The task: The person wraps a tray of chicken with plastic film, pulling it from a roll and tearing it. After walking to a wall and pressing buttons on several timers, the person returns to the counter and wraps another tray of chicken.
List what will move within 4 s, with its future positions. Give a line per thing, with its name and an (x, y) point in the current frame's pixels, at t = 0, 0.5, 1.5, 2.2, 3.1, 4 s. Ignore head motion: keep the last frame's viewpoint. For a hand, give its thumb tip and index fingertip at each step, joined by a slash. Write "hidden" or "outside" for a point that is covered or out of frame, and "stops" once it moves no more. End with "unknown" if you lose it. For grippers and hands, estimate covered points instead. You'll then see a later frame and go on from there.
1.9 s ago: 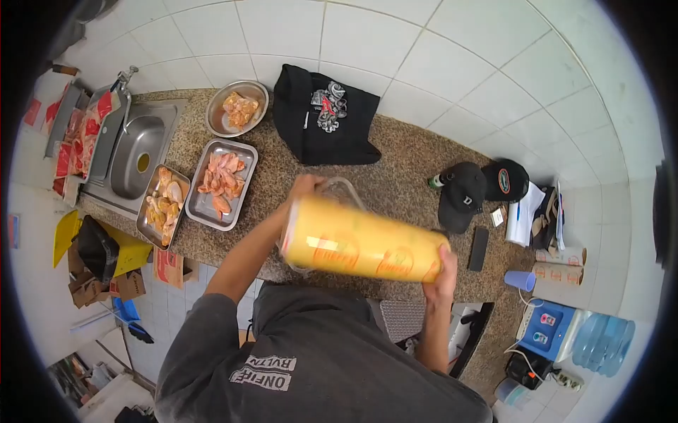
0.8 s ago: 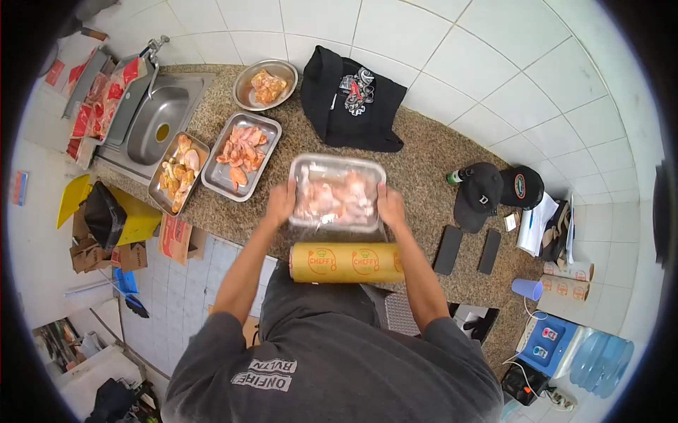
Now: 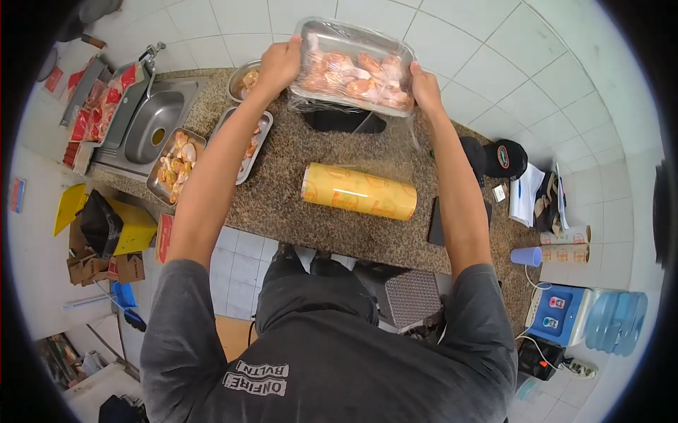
yellow roll of plastic film: (359, 191) (359, 191) (359, 191) (342, 103) (328, 188) (333, 216)
steel tray of pale chicken drumsticks: (353, 69) (365, 167) (332, 193) (333, 181) (333, 181) (331, 197)
left hand: (299, 30)/(294, 52) (293, 152)/(300, 170) (290, 184)/(287, 199) (279, 94)/(290, 101) (271, 183)/(277, 174) (310, 243)/(318, 232)
right hand: (416, 57)/(409, 77) (437, 155)/(430, 168) (380, 181)/(379, 193) (405, 93)/(392, 102) (396, 181)/(382, 190) (417, 202)/(406, 206)

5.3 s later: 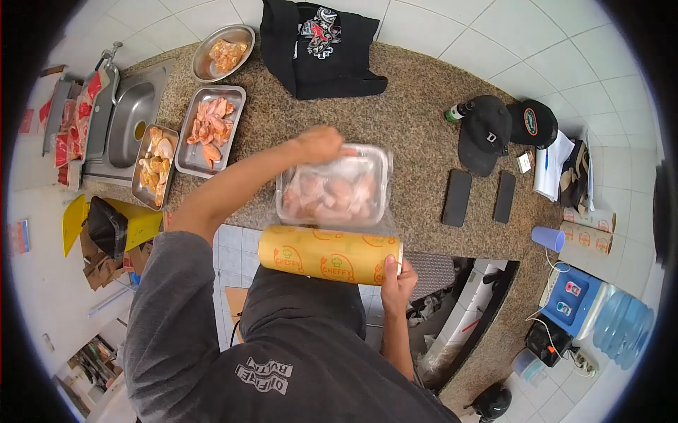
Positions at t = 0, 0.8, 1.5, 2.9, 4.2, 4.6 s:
yellow roll of plastic film: (331, 255) (340, 219) (340, 219) (340, 219) (322, 91) (286, 220)
steel tray of pale chicken drumsticks: (333, 186) (347, 145) (349, 158) (350, 191) (339, 182) (339, 182)
left hand: (352, 155)/(329, 148) (340, 108)/(335, 87) (295, 126)/(304, 131) (309, 153)/(311, 154) (249, 90)/(249, 85) (232, 191)/(231, 185)
right hand: (389, 255)/(381, 255) (379, 118)/(398, 96) (405, 145)/(394, 144) (410, 192)/(407, 189) (432, 125)/(420, 137) (383, 233)/(377, 241)

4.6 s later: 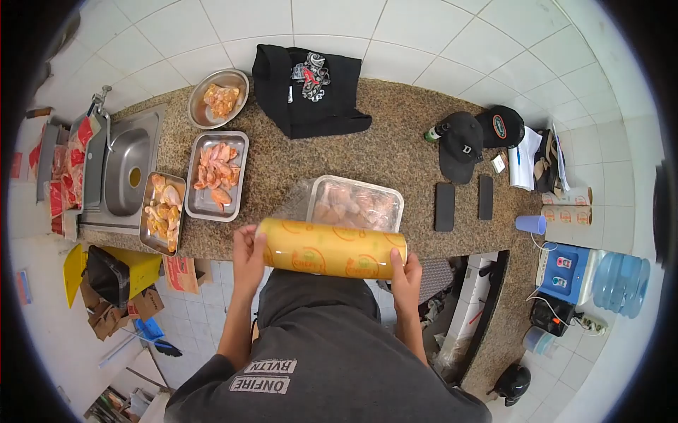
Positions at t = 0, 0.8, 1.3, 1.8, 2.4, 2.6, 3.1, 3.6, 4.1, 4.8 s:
yellow roll of plastic film: (332, 249) (325, 262) (332, 261) (339, 260) (344, 268) (344, 268) (344, 268) (344, 268) (340, 184) (343, 287)
steel tray of pale chicken drumsticks: (356, 209) (356, 209) (358, 203) (358, 202) (357, 202) (365, 177) (348, 209) (331, 244) (331, 232) (331, 232)
left hand: (260, 231)/(256, 225) (277, 236)/(266, 227) (327, 162)/(319, 143) (317, 192)/(313, 181) (311, 175)/(315, 193) (308, 144)/(326, 159) (265, 185)/(288, 192) (280, 228)/(284, 234) (285, 146)/(280, 156) (268, 270)/(281, 275)
right hand: (395, 247)/(390, 254) (381, 256)/(375, 263) (380, 247)/(383, 255) (380, 247)/(394, 253) (374, 207)/(396, 192) (391, 177)/(406, 162) (448, 214)/(412, 200) (377, 234)/(373, 237) (393, 160)/(396, 167) (418, 257)/(399, 268)

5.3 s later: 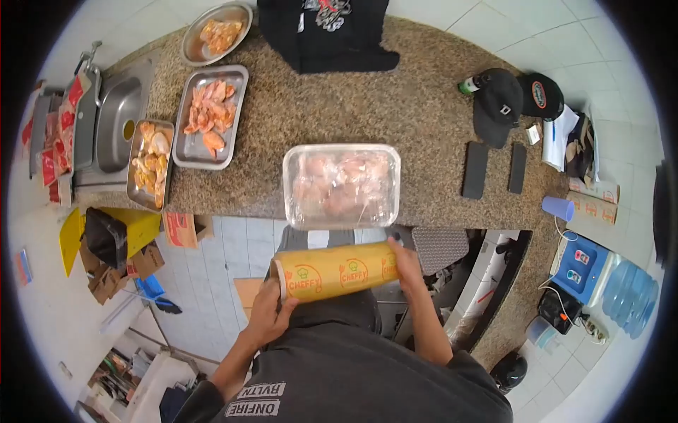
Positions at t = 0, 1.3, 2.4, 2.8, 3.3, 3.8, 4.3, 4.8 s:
yellow roll of plastic film: (337, 271) (367, 263) (469, 149) (426, 67) (434, 74) (425, 66) stops
steel tray of pale chicken drumsticks: (341, 186) (341, 187) (344, 181) (351, 188) (332, 192) (329, 228) (348, 199) (348, 190)
left hand: (297, 294)/(290, 283) (375, 230)/(390, 197) (302, 207)/(301, 213) (316, 225)/(318, 212) (300, 255)/(295, 218) (298, 292)/(292, 257) (250, 227)/(285, 202) (254, 202)/(269, 175)
right hand: (393, 237)/(382, 244) (398, 273)/(389, 279) (520, 107)/(548, 104) (417, 16)/(452, 26) (463, 57)/(472, 39) (430, 213)/(358, 184) (421, 187)/(380, 166) (410, 172)/(388, 133)

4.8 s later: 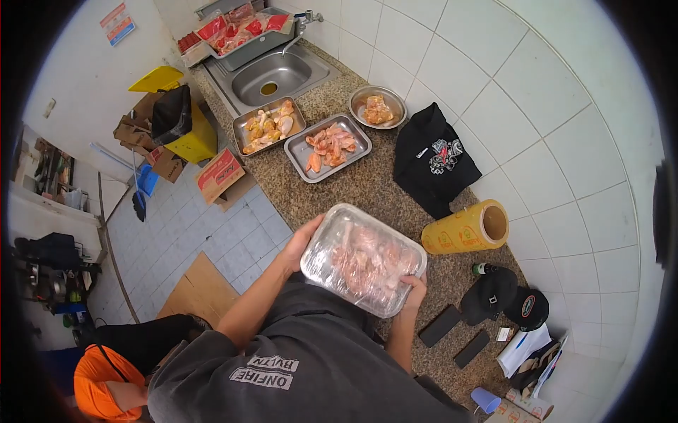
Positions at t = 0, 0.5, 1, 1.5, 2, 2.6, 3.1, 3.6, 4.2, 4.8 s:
steel tray of pale chicken drumsticks: (363, 260) (332, 237) (314, 119) (327, 86) (337, 87) (337, 87) (337, 87) (337, 87) hidden hidden
steel tray of pink chicken wings: (327, 147) (327, 147) (327, 147) (327, 147) (325, 152) (337, 189) (297, 190) hidden hidden hidden
left hand: (321, 211)/(339, 209) (306, 178)/(321, 181) (266, 101)/(284, 108) (297, 76)/(306, 79) (302, 93)/(309, 99) (300, 201)/(301, 194) (201, 275)/(201, 283) (169, 268)/(169, 268) (127, 260)/(132, 264) (92, 243)/(95, 247)
right hand: (407, 276)/(412, 249) (364, 268)/(353, 265) (356, 115)/(349, 117) (345, 174)/(349, 182) (339, 189)/(342, 194) (356, 233)/(365, 234) (234, 208)/(244, 205) (247, 222)/(252, 222) (140, 184)/(142, 183) (122, 193)/(124, 194)

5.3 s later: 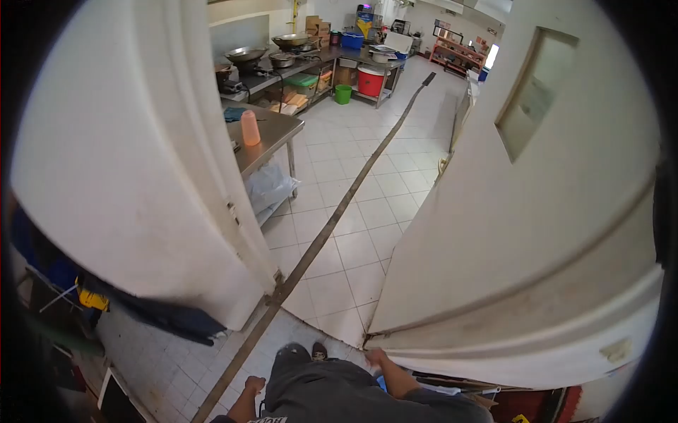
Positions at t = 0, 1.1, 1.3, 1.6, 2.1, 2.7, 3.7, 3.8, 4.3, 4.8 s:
left hand: (264, 381)/(262, 381) (290, 291)/(292, 293) (320, 225)/(316, 234) (329, 206)/(333, 215) unknown
right hand: (363, 354)/(365, 358) (209, 129)/(208, 131) (183, 105)/(179, 103) (166, 101)/(163, 94) (167, 108)/(162, 102) (158, 109)/(155, 103) (156, 109)/(153, 106) stops

